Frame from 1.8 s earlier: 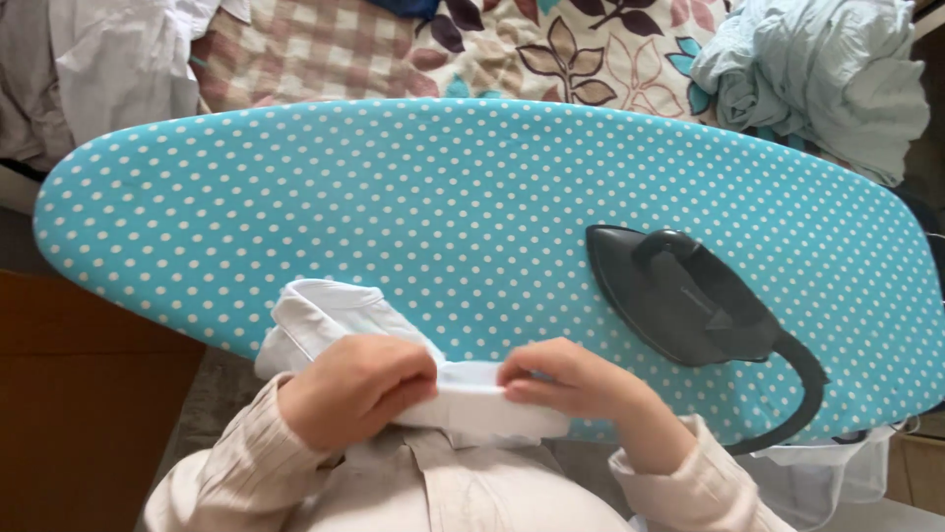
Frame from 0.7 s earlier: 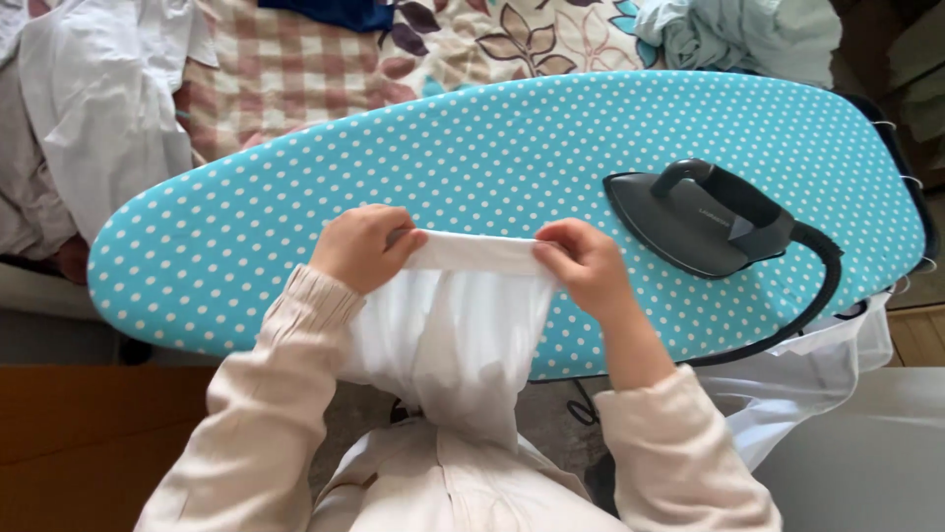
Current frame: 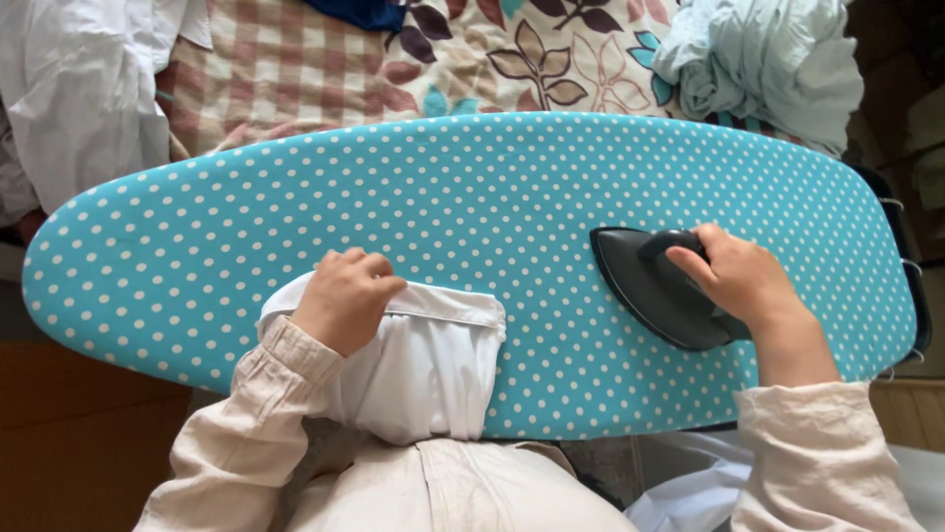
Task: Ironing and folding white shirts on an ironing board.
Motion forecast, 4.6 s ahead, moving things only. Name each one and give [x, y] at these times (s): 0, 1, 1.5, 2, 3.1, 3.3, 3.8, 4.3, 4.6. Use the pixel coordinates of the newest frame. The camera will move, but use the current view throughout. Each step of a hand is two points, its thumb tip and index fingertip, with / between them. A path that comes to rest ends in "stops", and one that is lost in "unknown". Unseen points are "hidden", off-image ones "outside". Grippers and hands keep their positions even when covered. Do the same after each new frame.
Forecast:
black steam iron: [672, 288] [440, 296] [611, 269] [655, 258] [655, 258] [655, 258] [635, 261] [523, 284] [426, 295]
white polo shirt: [406, 362] [367, 363] [386, 387] [499, 445] [426, 369] [430, 370] [438, 375] [410, 363] [407, 379]
left hand: [385, 297]/[399, 292] [288, 279]/[274, 283] [319, 353]/[313, 351] [510, 465]/[496, 438] [385, 267]/[386, 256] [375, 278]/[378, 270] [384, 321]/[408, 301] [330, 271]/[322, 271] [309, 270]/[309, 268]
right hand: [674, 252]/[702, 232] [418, 286]/[428, 260] [588, 253]/[588, 188] [550, 477]/[549, 459] [523, 316]/[531, 302] [516, 325]/[523, 309] [638, 204]/[678, 180] [510, 249]/[528, 220] [400, 273]/[421, 246]

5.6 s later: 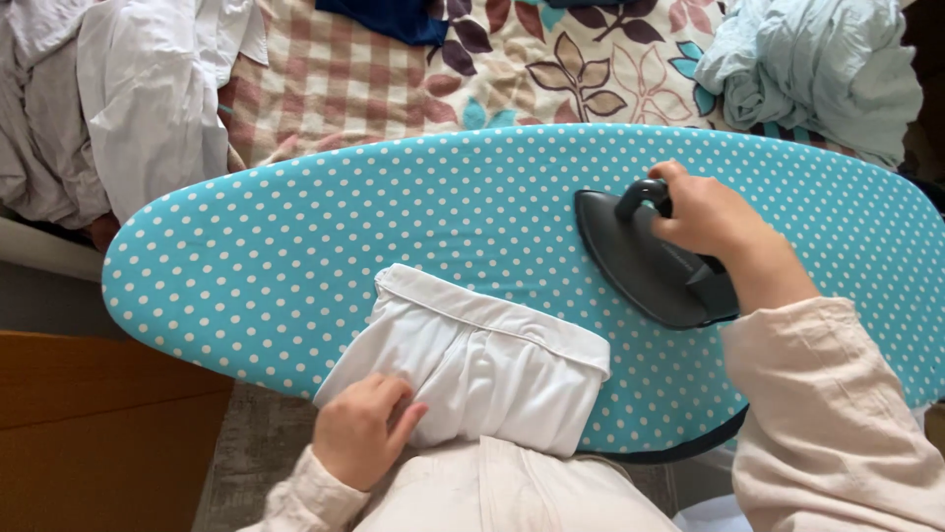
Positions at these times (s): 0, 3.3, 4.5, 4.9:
black steam iron: [657, 259] [865, 355] [865, 355] [746, 297]
white polo shirt: [472, 369] [499, 318] [432, 344] [432, 344]
left hand: [417, 402]/[403, 396] [201, 75]/[177, 55] [245, 380]/[219, 361] [664, 382]/[670, 348]
right hand: [647, 219]/[649, 171] [791, 228]/[801, 204] [813, 433]/[849, 423] [797, 335]/[825, 299]

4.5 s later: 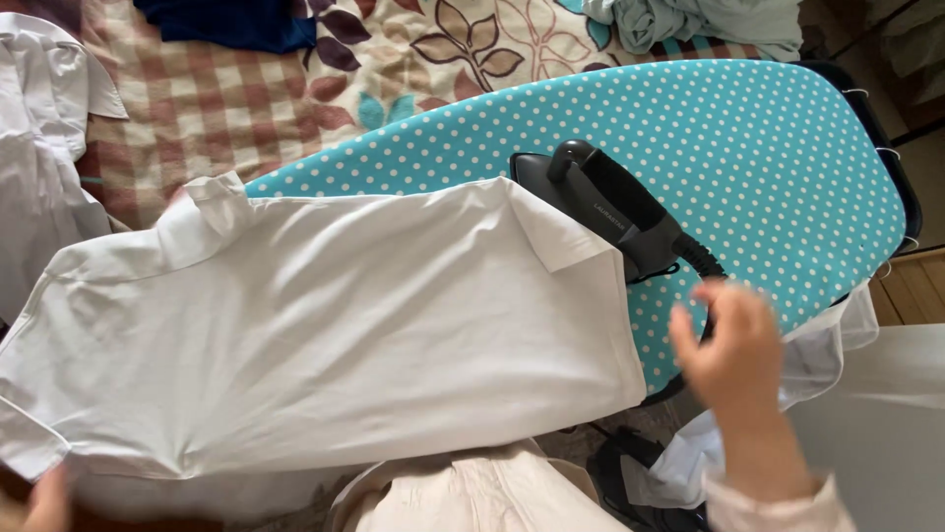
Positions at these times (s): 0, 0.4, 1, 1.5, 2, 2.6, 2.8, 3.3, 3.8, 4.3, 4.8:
black steam iron: [598, 207] [603, 201] [713, 168] [713, 168] [713, 168] [713, 168] [705, 189] [773, 218] [387, 383] [401, 337] [457, 302]
white polo shirt: [325, 332] [325, 332] [347, 320] [375, 305] [413, 310] [406, 321] [405, 340] [446, 329] [444, 301] [424, 313] [419, 317]
left hand: [106, 416]/[71, 404] [534, 304]/[532, 270] [565, 222]/[564, 218] [619, 149]/[610, 148] [541, 192]/[555, 185] [345, 194]/[328, 197] [294, 196]/[282, 181] [111, 336]/[71, 349] [127, 320]/[123, 332] [113, 316]/[99, 336] [104, 323]/[96, 352]
right hand: [672, 312]/[698, 293] [646, 224]/[660, 182] [647, 398]/[662, 404] [676, 423]/[667, 418] [669, 363]/[681, 346] [592, 235]/[611, 179] [693, 141]/[743, 80] [760, 144]/[795, 126] [329, 360]/[347, 301] [338, 292]/[378, 265] [396, 250]/[435, 246]

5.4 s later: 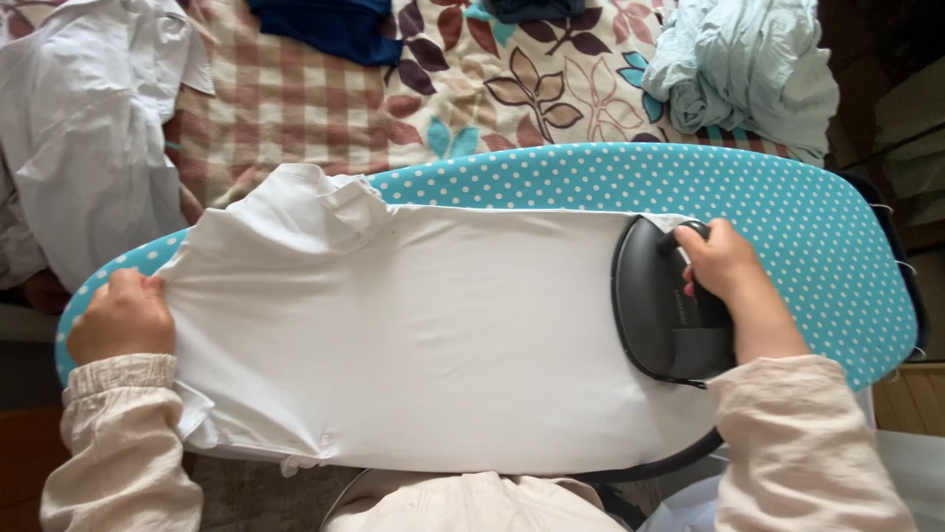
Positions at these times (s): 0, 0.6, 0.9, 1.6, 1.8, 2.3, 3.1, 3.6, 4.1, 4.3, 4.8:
black steam iron: [676, 303] [409, 326] [290, 326] [272, 338] [383, 355] [643, 317] [668, 366] [726, 331] [676, 268] [662, 339] [634, 308]
white polo shirt: [413, 328] [430, 326] [404, 308] [395, 307] [423, 289] [405, 319] [453, 327] [472, 329] [460, 331] [442, 329] [446, 321]
left hand: [156, 280]/[136, 295] [140, 315]/[121, 328] [130, 307]/[110, 320] [131, 311]/[110, 316] [146, 292]/[134, 291] [189, 256]/[173, 248] [572, 213]/[567, 211] [647, 211]/[644, 203] [493, 204]/[482, 199] [487, 207]/[483, 199] [464, 255]/[462, 236]
right hand: [677, 231]/[697, 244] [353, 296]/[386, 269] [201, 295]/[244, 264] [186, 318]/[229, 287] [335, 331]/[368, 302] [642, 251]/[655, 262] [669, 326]/[692, 313] [738, 279]/[753, 270] [670, 221]/[684, 213] [660, 329]/[671, 308] [640, 280]/[641, 250]

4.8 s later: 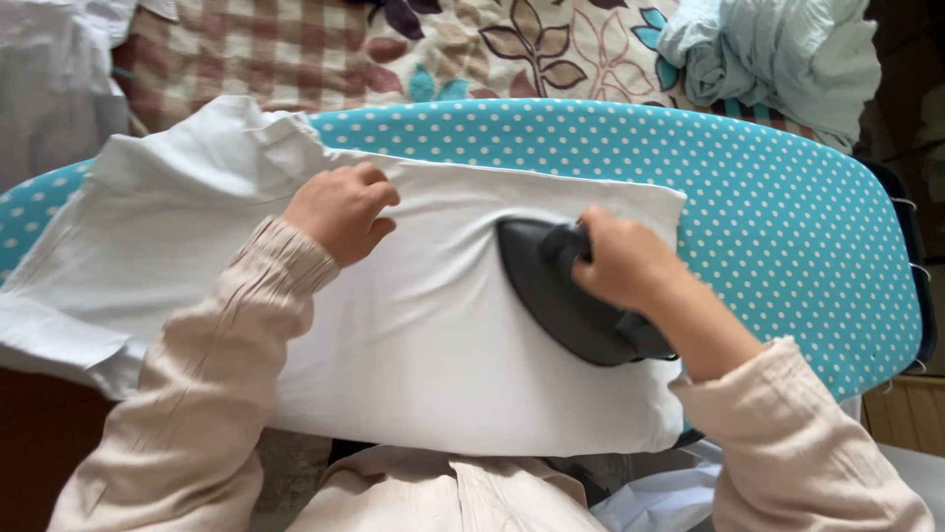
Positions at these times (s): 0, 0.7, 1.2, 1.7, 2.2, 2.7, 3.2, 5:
black steam iron: [579, 293] [351, 364] [222, 362] [504, 322] [189, 353] [105, 327] [88, 307] [696, 325]
white polo shirt: [369, 296] [368, 274] [364, 261] [345, 287] [344, 266] [230, 233] [195, 227] [353, 254]
left hand: [392, 226]/[391, 206] [63, 238]/[54, 240] [58, 260]/[41, 265] [27, 267]/[6, 282] [8, 297]/outside [53, 312]/outside [5, 313]/outside [127, 147]/[123, 144]
right hand: [580, 263]/[585, 231] [361, 331]/[364, 301] [238, 339]/[243, 297] [514, 282]/[521, 269] [204, 315]/[213, 281] [160, 303]/[158, 267] [149, 298]/[148, 257] [720, 281]/[736, 269]

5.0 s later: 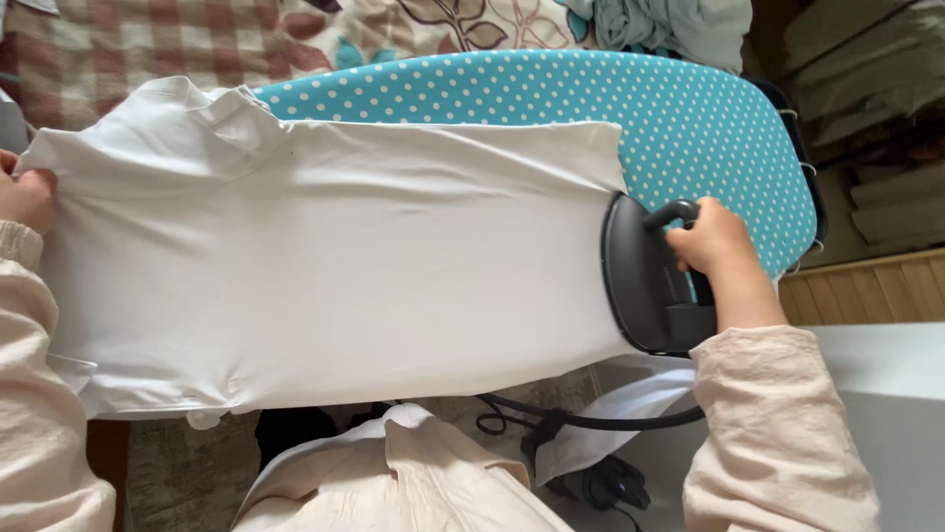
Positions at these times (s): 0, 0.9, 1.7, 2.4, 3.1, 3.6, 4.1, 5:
black steam iron: [660, 276] [731, 248] [731, 248] [731, 248] [732, 254] [634, 273] [295, 300] [411, 288]
white polo shirt: [317, 259] [399, 280] [390, 273] [372, 275] [369, 260] [359, 261] [356, 251] [356, 265]
left hand: [44, 173]/[38, 170] [6, 82]/[19, 95] outside [2, 360]/outside [182, 230]/[150, 240] [160, 214]/[148, 204] [46, 247]/outside outside
right hand: [675, 235]/[686, 223] [661, 107]/[667, 111] [605, 202]/[617, 186] [657, 314]/[675, 303] [741, 204]/[776, 206] [640, 239]/[660, 206] [332, 275]/[313, 233] [422, 259]/[436, 221]

